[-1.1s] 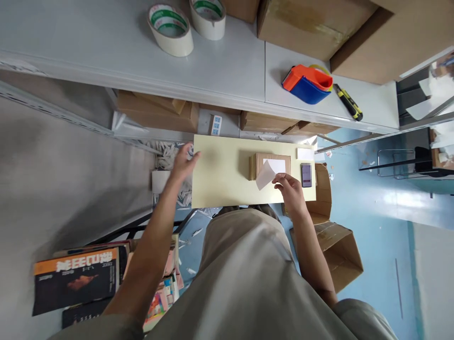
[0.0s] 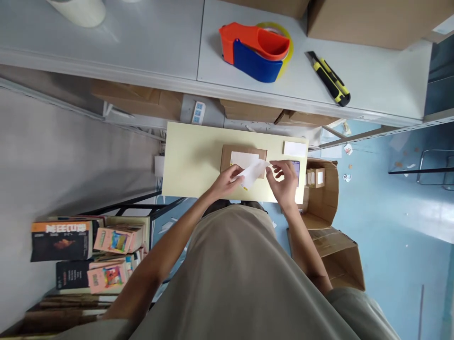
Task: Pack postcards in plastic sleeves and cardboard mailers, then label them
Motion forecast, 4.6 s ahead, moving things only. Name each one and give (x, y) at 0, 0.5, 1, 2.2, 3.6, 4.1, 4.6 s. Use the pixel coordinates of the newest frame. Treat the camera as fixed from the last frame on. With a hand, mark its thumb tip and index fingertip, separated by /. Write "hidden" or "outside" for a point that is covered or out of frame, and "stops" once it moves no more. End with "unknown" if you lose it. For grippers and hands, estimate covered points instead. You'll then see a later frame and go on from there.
white adhesive label: (252, 172) (253, 173) (246, 165) (244, 160) stops
left hand: (245, 177)/(242, 176) (247, 177)/(242, 167) (232, 165)/(227, 164) (231, 159)/(230, 157) (229, 163)/(228, 159) (230, 165)/(223, 160) unknown
right hand: (268, 168)/(268, 165) (267, 179)/(264, 181) (261, 164)/(262, 171) (255, 167)/(256, 167) (233, 157)/(240, 159) (227, 161)/(234, 158) (256, 172)/(261, 170)

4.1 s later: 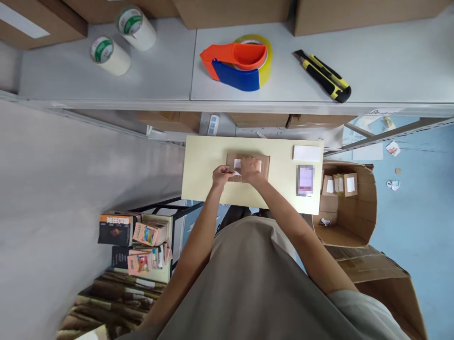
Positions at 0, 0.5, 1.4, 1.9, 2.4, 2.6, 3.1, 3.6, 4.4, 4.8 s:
small cardboard mailer box: (248, 167) (248, 169) (321, 249) (368, 219) (385, 179) (385, 179) hidden hidden hidden hidden
white adhesive label: (246, 167) (248, 168) (322, 252) (366, 219) (386, 179) (386, 179) hidden hidden hidden hidden
right hand: (232, 168)/(240, 165) (260, 178)/(267, 176) unknown

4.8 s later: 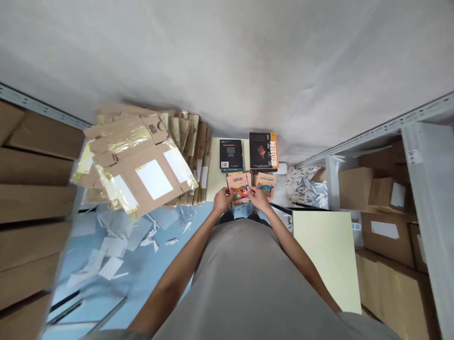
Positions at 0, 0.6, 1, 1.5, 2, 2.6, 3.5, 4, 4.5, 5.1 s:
pink illustrated postcard booklet: (238, 186) (260, 202) (312, 244) (374, 311) outside (381, 320) (382, 325) (393, 339) (381, 323) (388, 331)
left hand: (234, 192)/(232, 193) (255, 205)/(251, 202) (310, 244)/(304, 237) (386, 327)/(367, 304) outside/(387, 322) (391, 337)/(376, 317) (397, 335)/(382, 313) (400, 337)/(390, 329) (393, 323)/(382, 311) (417, 331)/(386, 315)
right hand: (247, 192)/(245, 192) (263, 210)/(264, 205) (323, 261)/(316, 252) outside/(374, 320) outside outside/(386, 332) outside/(388, 333) outside outside outside

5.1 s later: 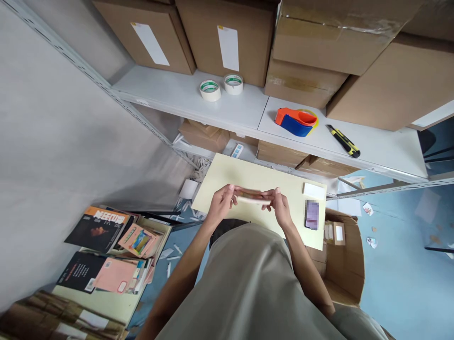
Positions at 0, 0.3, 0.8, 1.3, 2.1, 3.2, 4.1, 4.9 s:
pink illustrated postcard booklet: (253, 195) (262, 187) (250, 189) (222, 192) (225, 177) (223, 173) stops
translucent white wrapping sheet: hidden hidden hidden hidden hidden (199, 186) (215, 197) (191, 187)
left hand: (236, 185)/(239, 193) (254, 202)/(263, 201) (243, 192)/(240, 186) (229, 191)/(234, 192) (218, 186)/(221, 177) (199, 200)/(201, 199) (212, 202)/(213, 202) (199, 197)/(198, 190)
right hand: (271, 188)/(263, 200) (253, 197)/(253, 194) (256, 194)/(257, 193) (224, 211)/(214, 211) (225, 186)/(227, 182) (208, 187)/(211, 187) (220, 191)/(220, 192) (200, 189)/(201, 191)

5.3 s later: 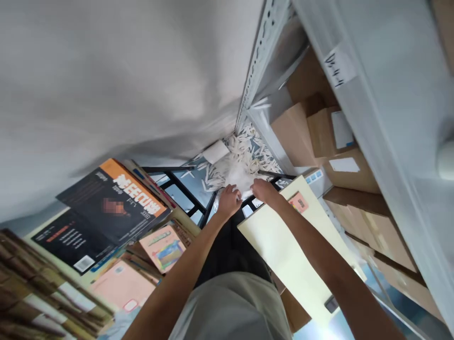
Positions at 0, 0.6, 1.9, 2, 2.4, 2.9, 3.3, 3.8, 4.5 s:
pink illustrated postcard booklet: (297, 203) (297, 203) (297, 203) (297, 203) (297, 203) (297, 203) (297, 203) (293, 204) (323, 272)
translucent white wrapping sheet: (240, 178) (276, 211) (326, 273) (319, 267) (302, 253) (298, 246) (301, 245) (304, 245) (313, 257)
left hand: (239, 200)/(240, 199) (263, 233)/(259, 234) (329, 302)/(323, 303) (326, 301)/(323, 299) (290, 250)/(294, 233) (274, 242)/(277, 229) (286, 215)/(286, 213) (292, 202)/(290, 198) (327, 267)/(314, 260)
right hand: (255, 189)/(252, 192) (313, 225)/(299, 225) (361, 307)/(347, 287) (350, 296)/(342, 282) (326, 277)/(326, 271) (313, 260)/(306, 256) (287, 220)/(280, 229) (288, 220)/(281, 233) unknown

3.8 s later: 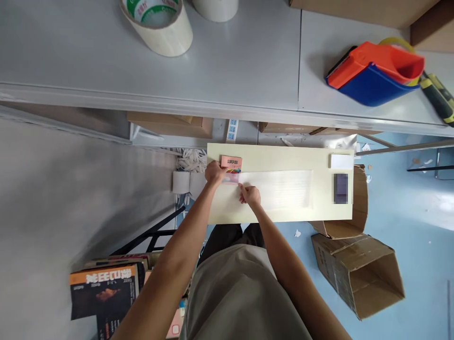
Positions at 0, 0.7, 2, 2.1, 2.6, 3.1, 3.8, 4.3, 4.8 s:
pink illustrated postcard booklet: (231, 168) (287, 193) (287, 186) (286, 186) (287, 184) (284, 186) (286, 185) (283, 189) (273, 189)
translucent white wrapping sheet: (261, 189) (269, 191) (269, 187) (269, 188) (260, 189) (256, 189) (258, 190) (254, 190) (247, 190)
left hand: (228, 167)/(223, 167) (285, 188)/(278, 191) (281, 184)/(278, 183) (280, 185)/(278, 183) (288, 189)/(286, 192) (282, 190)/(282, 191) (293, 195)/(286, 190) (286, 201)/(281, 197) (275, 203)/(281, 210)

